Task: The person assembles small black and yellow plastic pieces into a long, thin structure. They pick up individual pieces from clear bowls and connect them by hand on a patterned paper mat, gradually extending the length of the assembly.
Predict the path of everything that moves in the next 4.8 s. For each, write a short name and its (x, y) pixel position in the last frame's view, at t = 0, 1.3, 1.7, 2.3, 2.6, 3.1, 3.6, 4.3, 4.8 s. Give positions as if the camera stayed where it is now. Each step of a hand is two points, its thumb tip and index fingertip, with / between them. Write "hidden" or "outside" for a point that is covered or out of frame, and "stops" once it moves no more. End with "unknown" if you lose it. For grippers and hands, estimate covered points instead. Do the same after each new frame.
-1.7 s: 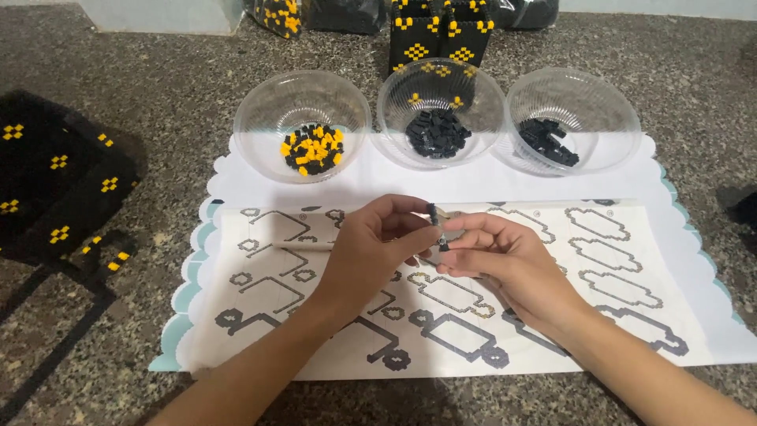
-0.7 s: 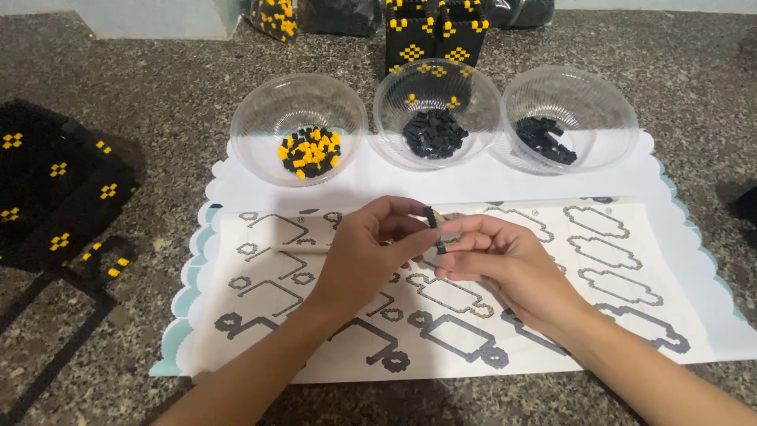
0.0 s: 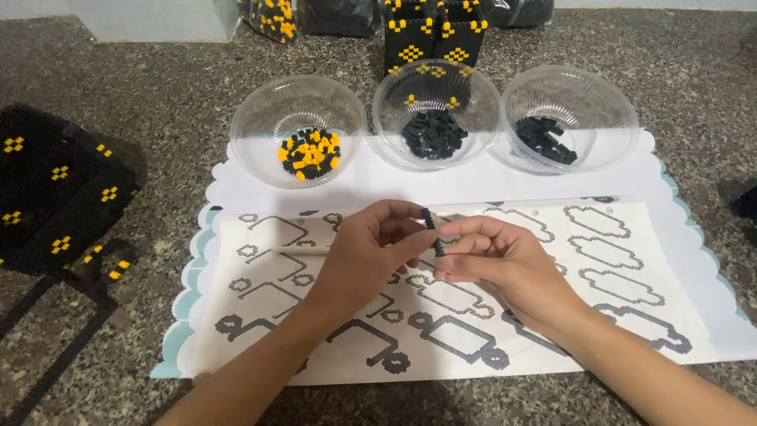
black block strip: (433, 231) (436, 231) (435, 231) (450, 227) (442, 238) (445, 247) (453, 248) stops
small white plastic hammer: (324, 250) (324, 250) (324, 250) (346, 250) (356, 250) (433, 229) (443, 232) (455, 229) (448, 237)
left hand: (434, 237)/(426, 219) (436, 243)/(429, 222) (439, 245)/(432, 227) (409, 236)/(418, 212) (339, 262)/(338, 232) (413, 232)/(424, 229) (430, 253)/(438, 241) (439, 246)/(448, 230) (429, 248)/(439, 235)
right hand: (444, 267)/(436, 233) (444, 261)/(436, 226) (444, 262)/(438, 222) (456, 255)/(445, 229) (459, 255)/(446, 238) (466, 258)/(452, 232) (469, 258)/(457, 228) (465, 257)/(456, 230) (464, 257)/(456, 240)

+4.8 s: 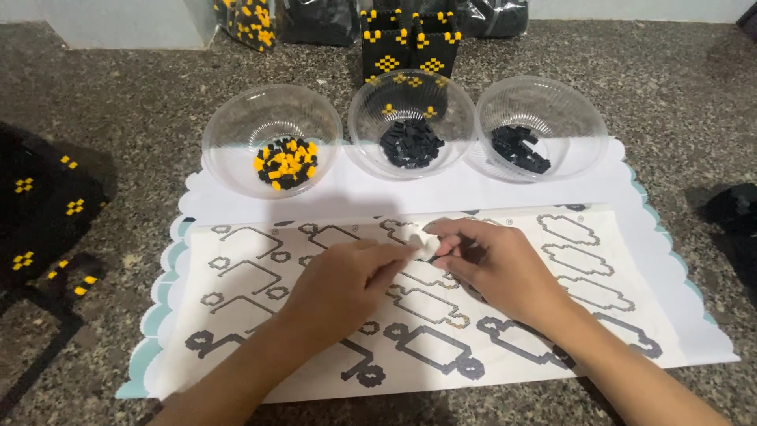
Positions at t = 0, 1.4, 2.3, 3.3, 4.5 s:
black block strip: (433, 258) (422, 261) (425, 262) (420, 245) (424, 247)
small white plastic hammer: (420, 247) (417, 246) (414, 254) (393, 207) (406, 228)
left hand: (402, 258)/(413, 245) (393, 256)/(400, 257) (393, 256)/(393, 267) (382, 224)/(388, 205) (393, 237)/(404, 223)
right hand: (439, 266)/(432, 250) (442, 265)/(428, 236) (440, 265)/(427, 237) (426, 261)/(412, 258) (433, 263)/(422, 251)

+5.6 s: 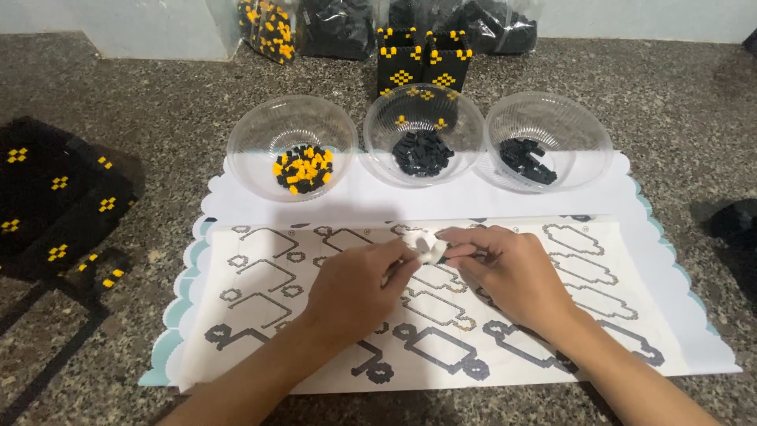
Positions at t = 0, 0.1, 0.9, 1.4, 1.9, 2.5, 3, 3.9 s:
black block strip: (442, 259) (443, 260) (446, 261) (443, 264) (440, 266) (451, 227) (469, 210) (449, 236)
small white plastic hammer: (425, 253) (428, 252) (431, 252) (429, 255) (428, 255) (334, 172) (368, 215) (400, 277)
left hand: (412, 266)/(412, 263) (414, 261)/(416, 256) (415, 265)/(419, 252) (416, 264)/(422, 255) (410, 268)/(417, 260) (332, 179)/(340, 179) (360, 221)/(358, 215) (393, 279)/(399, 262)
right hand: (457, 268)/(445, 252) (459, 267)/(445, 247) (455, 273)/(444, 244) (465, 272)/(442, 240) (465, 271)/(439, 245) (473, 252)/(451, 232) (477, 233)/(471, 214) (455, 252)/(441, 247)

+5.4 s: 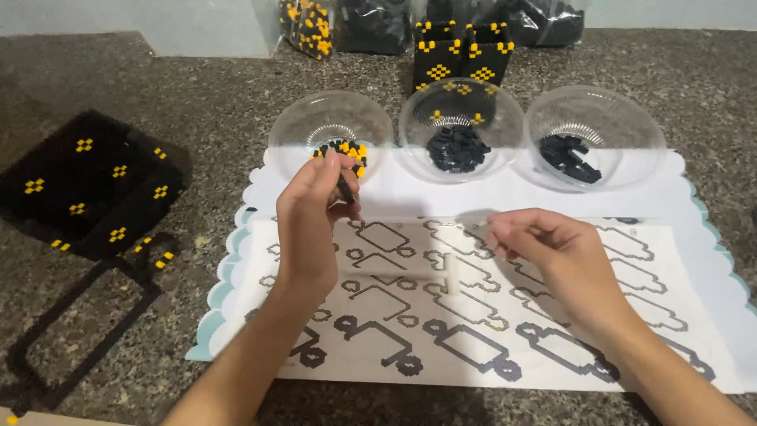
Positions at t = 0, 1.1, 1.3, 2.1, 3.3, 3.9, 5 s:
black block strip: (343, 187) (359, 192) (362, 195) (369, 197) (405, 213) (415, 223) (423, 238)
small white plastic hammer: (416, 275) (432, 297) (448, 309) (455, 269) (458, 275) stops
small black block: hidden hidden hidden hidden hidden (578, 142) (496, 217)
left hand: (330, 155)/(358, 171) (355, 163)/(375, 180) (357, 169)/(380, 181) (367, 175)/(383, 198) (411, 199)/(423, 203) (423, 212)/(431, 211) (447, 245)/(447, 234)
right hand: (501, 235)/(487, 224) (460, 312)/(441, 273) (475, 330)/(451, 281) (487, 288)/(467, 248) (587, 133)/(579, 123) (591, 151)/(582, 144) (507, 218)/(490, 206)

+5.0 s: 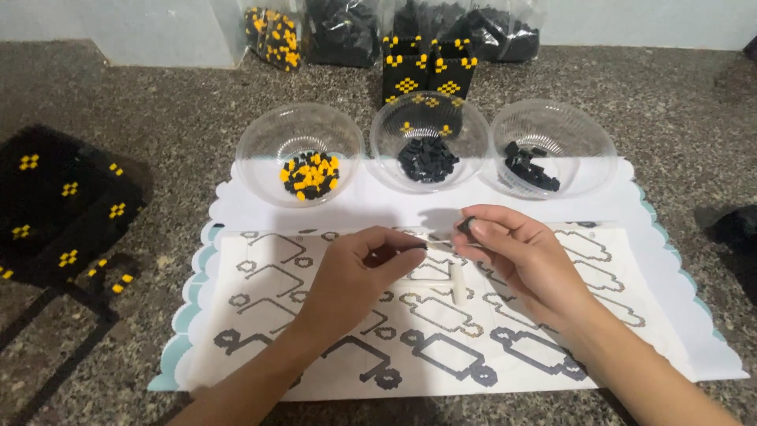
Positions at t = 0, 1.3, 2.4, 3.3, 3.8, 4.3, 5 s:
black block strip: (396, 250) (397, 256) (398, 259) (397, 261) (396, 262) (397, 263) (414, 268)
small black block: (466, 226) (441, 250) (440, 254) (441, 254) (440, 254) (440, 255) (455, 259)
left hand: (420, 256)/(420, 244) (423, 262)/(409, 245) (423, 264)/(413, 253) (423, 265)/(416, 258) (421, 264)/(416, 257) (422, 264)/(416, 260) (433, 275)/(423, 259)
right hand: (477, 227)/(460, 216) (458, 259)/(447, 245) (458, 261)/(446, 247) (459, 260)/(448, 248) (459, 261)/(448, 248) (460, 260)/(448, 248) (448, 274)/(448, 246)

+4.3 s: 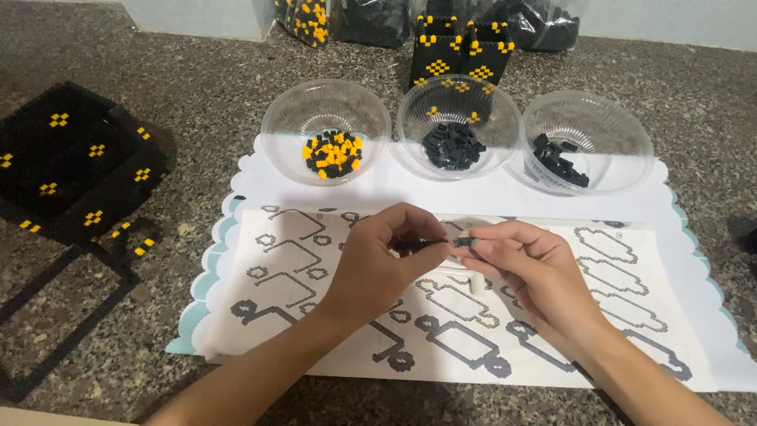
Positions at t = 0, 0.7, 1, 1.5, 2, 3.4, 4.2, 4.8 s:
black block strip: (421, 245) (439, 252) (444, 256) (447, 257) (449, 258) (465, 265) stops
small white plastic hammer: (451, 273) (451, 273) (451, 273) (451, 273) (451, 273) (477, 247) stops
small black block: (464, 241) (480, 247) (485, 253) (484, 254) (483, 253) hidden hidden hidden
left hand: (447, 248)/(442, 244) (459, 260)/(450, 243) (461, 261)/(456, 253) (459, 259)/(454, 252) (456, 260)/(451, 248) (448, 258)/(456, 247) (447, 257)/(454, 254) (444, 250)/(451, 245)
right hand: (484, 248)/(472, 235) (471, 261)/(473, 233) (474, 267)/(483, 233) (476, 267)/(484, 231) (474, 267)/(477, 225) (494, 275)/(483, 261) (499, 274)/(483, 246) (503, 275)/(482, 246)

